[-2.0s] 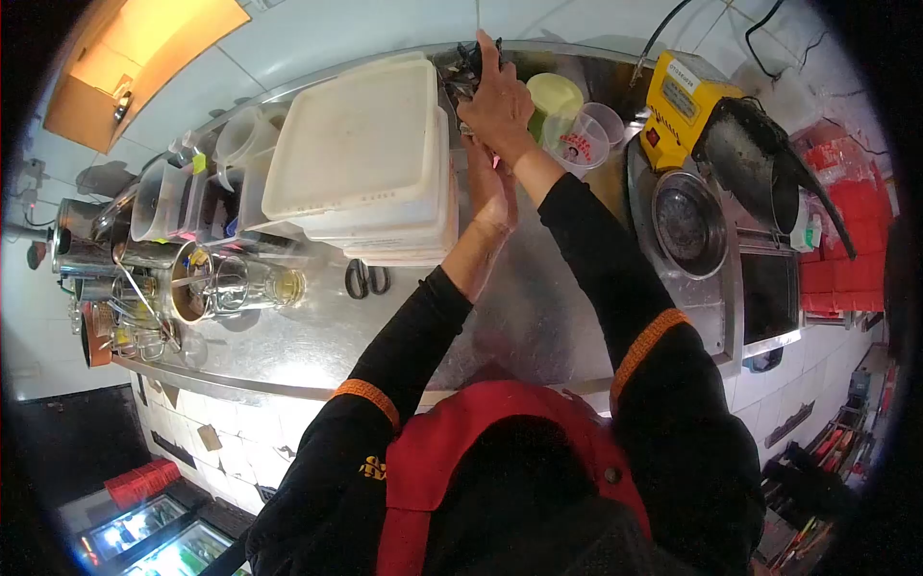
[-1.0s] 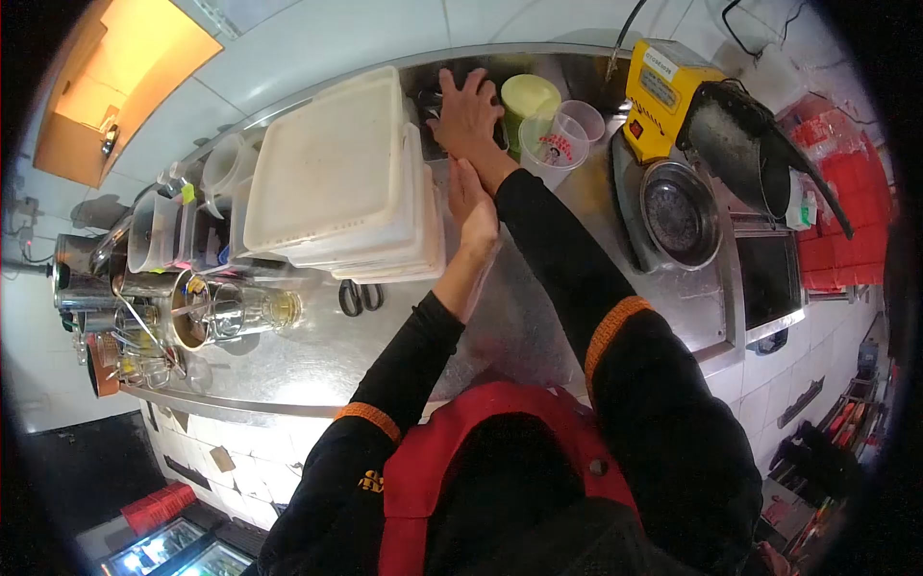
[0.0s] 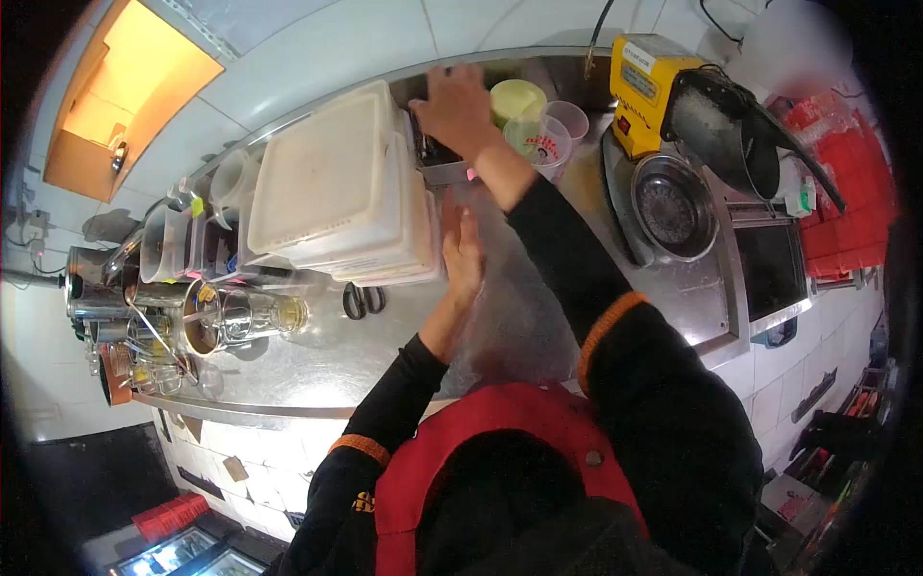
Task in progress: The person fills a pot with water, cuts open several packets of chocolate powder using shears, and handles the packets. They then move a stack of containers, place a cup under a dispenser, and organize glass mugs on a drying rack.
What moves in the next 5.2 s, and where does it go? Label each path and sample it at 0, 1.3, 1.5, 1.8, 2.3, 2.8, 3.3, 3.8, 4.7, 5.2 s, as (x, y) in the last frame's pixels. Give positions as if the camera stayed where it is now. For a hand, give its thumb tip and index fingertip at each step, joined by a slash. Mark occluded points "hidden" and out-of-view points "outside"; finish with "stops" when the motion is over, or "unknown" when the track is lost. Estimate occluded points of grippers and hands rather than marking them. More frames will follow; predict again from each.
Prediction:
clear plastic bag: (473, 288) (840, 264) hidden (845, 110) (845, 124) hidden hidden hidden hidden hidden
clear glass mug: hidden hidden hidden hidden hidden hidden hidden hidden (571, 319) (467, 397)
left hand: (465, 212)/(447, 193) (805, 317)/(811, 249) (798, 306)/(795, 256) (709, 316)/(703, 292) (526, 403)/(481, 414) (541, 437)/(494, 433) (566, 482)/(558, 477) (562, 448)/(569, 442) (550, 437)/(554, 432) (548, 439)/(550, 433)
right hand: (412, 103)/(436, 78) (857, 275)/(862, 267) unknown

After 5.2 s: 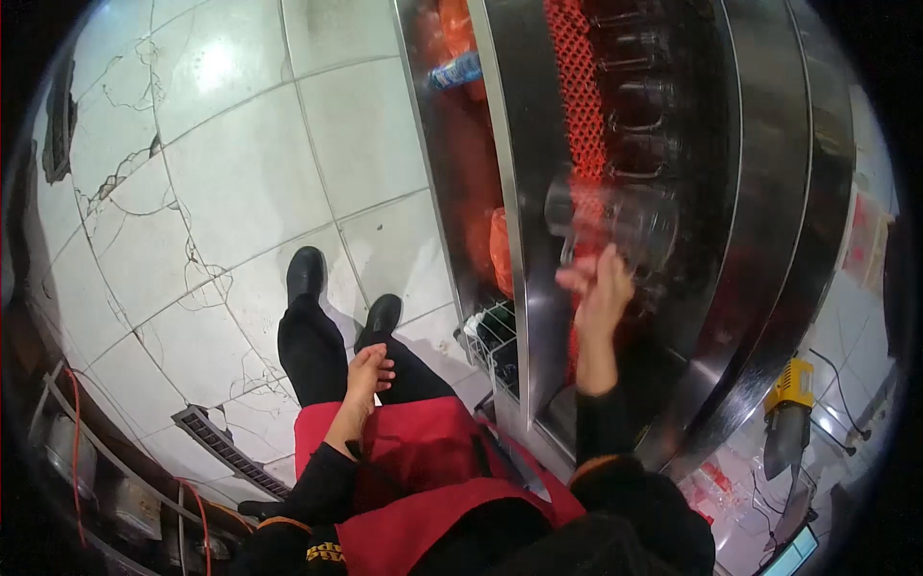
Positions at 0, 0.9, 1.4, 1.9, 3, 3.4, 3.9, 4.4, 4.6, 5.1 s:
clear glass mug: (611, 219) (597, 2) outside outside outside outside outside hidden hidden hidden
clear glass mug: hidden hidden hidden hidden hidden hidden hidden (641, 250) (641, 250) (638, 278)
left hand: (382, 351)/(386, 347) (384, 330)/(391, 328) (370, 336)/(376, 334) (293, 305)/(307, 306) outside outside outside (466, 15)/outside (348, 211)/(334, 191) (366, 268)/(363, 264)
right hand: (611, 253)/(595, 262) (601, 0)/(593, 16) outside/(590, 15) (599, 1)/(581, 20) (603, 18)/(584, 34) (601, 19)/(589, 36) (596, 0)/(582, 10) (589, 115)/(593, 124) (595, 251)/(598, 256) (616, 301)/(602, 301)

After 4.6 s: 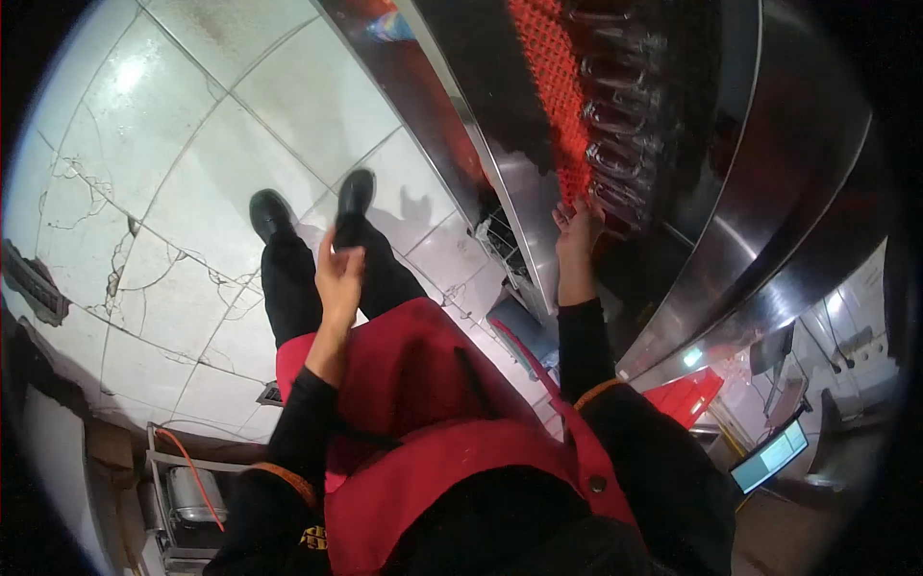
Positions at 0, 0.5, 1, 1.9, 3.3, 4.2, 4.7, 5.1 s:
clear glass mug: (620, 202) (625, 208) (584, 160) (605, 80) hidden hidden hidden hidden
clear glass mug: hidden hidden hidden hidden hidden (616, 220) (606, 148) (607, 112)
left hand: (357, 247)/(336, 226) (384, 261)/(379, 251) (392, 255)/(388, 247) (390, 254)/(388, 248) (402, 280)/(401, 273) (416, 266)/(412, 258) (415, 265)/(410, 256) (455, 242)/(453, 223)
right hand: (580, 195)/(584, 195) (606, 224)/(594, 220) (578, 179)/(558, 182) (573, 77)/(569, 79) (591, 91)/(578, 98) (618, 230)/(608, 226) (598, 179)/(579, 180) (600, 144)/(582, 149)

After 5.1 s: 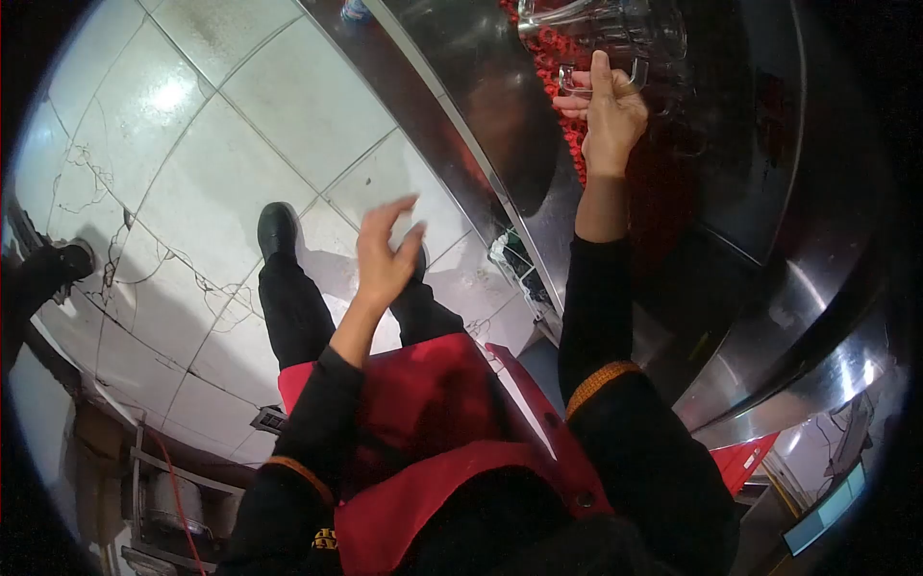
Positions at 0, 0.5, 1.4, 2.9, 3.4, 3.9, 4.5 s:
clear glass mug: (606, 29) (621, 98) stops
clear glass mug: hidden (676, 125) (621, 150) hidden hidden hidden hidden
clear glass mug: hidden hidden hidden (710, 158) (686, 207) (688, 128) (697, 121)
left hand: (416, 228)/(412, 200) (579, 97)/(544, 7) unknown
right hand: (600, 57)/(581, 77) (688, 135)/(675, 146) (625, 177)/(605, 177) (680, 165)/(688, 157) (679, 214)/(668, 211) (679, 143)/(666, 136) (697, 173)/(692, 172)

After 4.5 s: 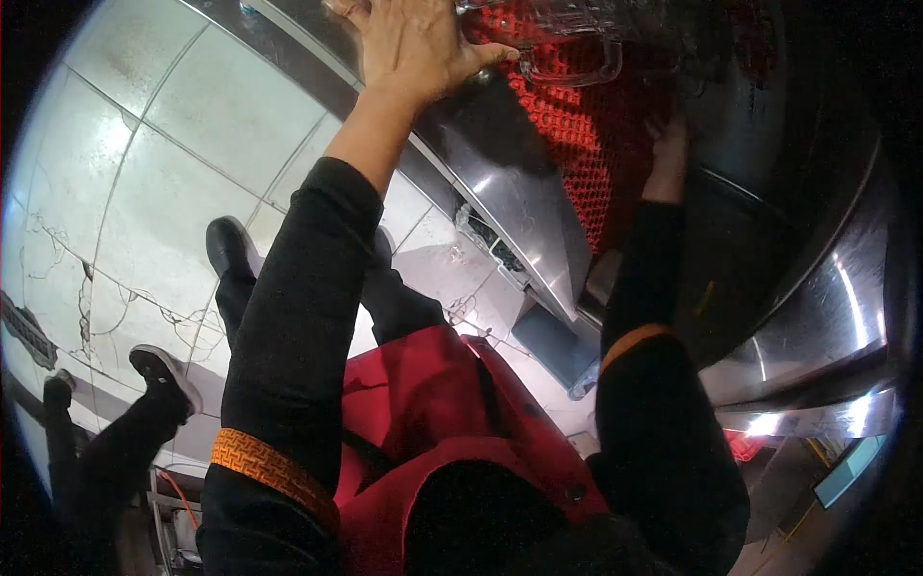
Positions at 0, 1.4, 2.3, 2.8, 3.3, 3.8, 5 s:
clear glass mug: hidden hidden (679, 76) (643, 173) (624, 81) (617, 78) outside
right hand: (676, 99)/(671, 100) (623, 79)/(607, 84) (674, 83)/(666, 78) (631, 205)/(604, 198) (615, 136)/(602, 127) (602, 130)/(597, 116) (524, 113)/(516, 121)

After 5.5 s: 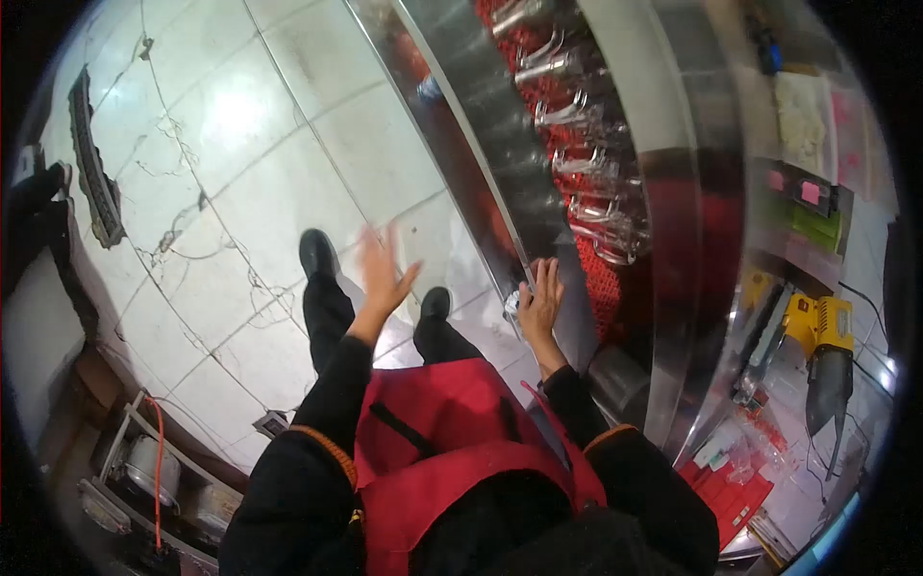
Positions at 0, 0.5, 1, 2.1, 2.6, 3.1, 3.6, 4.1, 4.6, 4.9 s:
left hand: (418, 268)/(388, 229) (211, 349)/(211, 349) (165, 102)/(165, 105) unknown
right hand: (524, 286)/(545, 260) (418, 265)/(420, 232) unknown

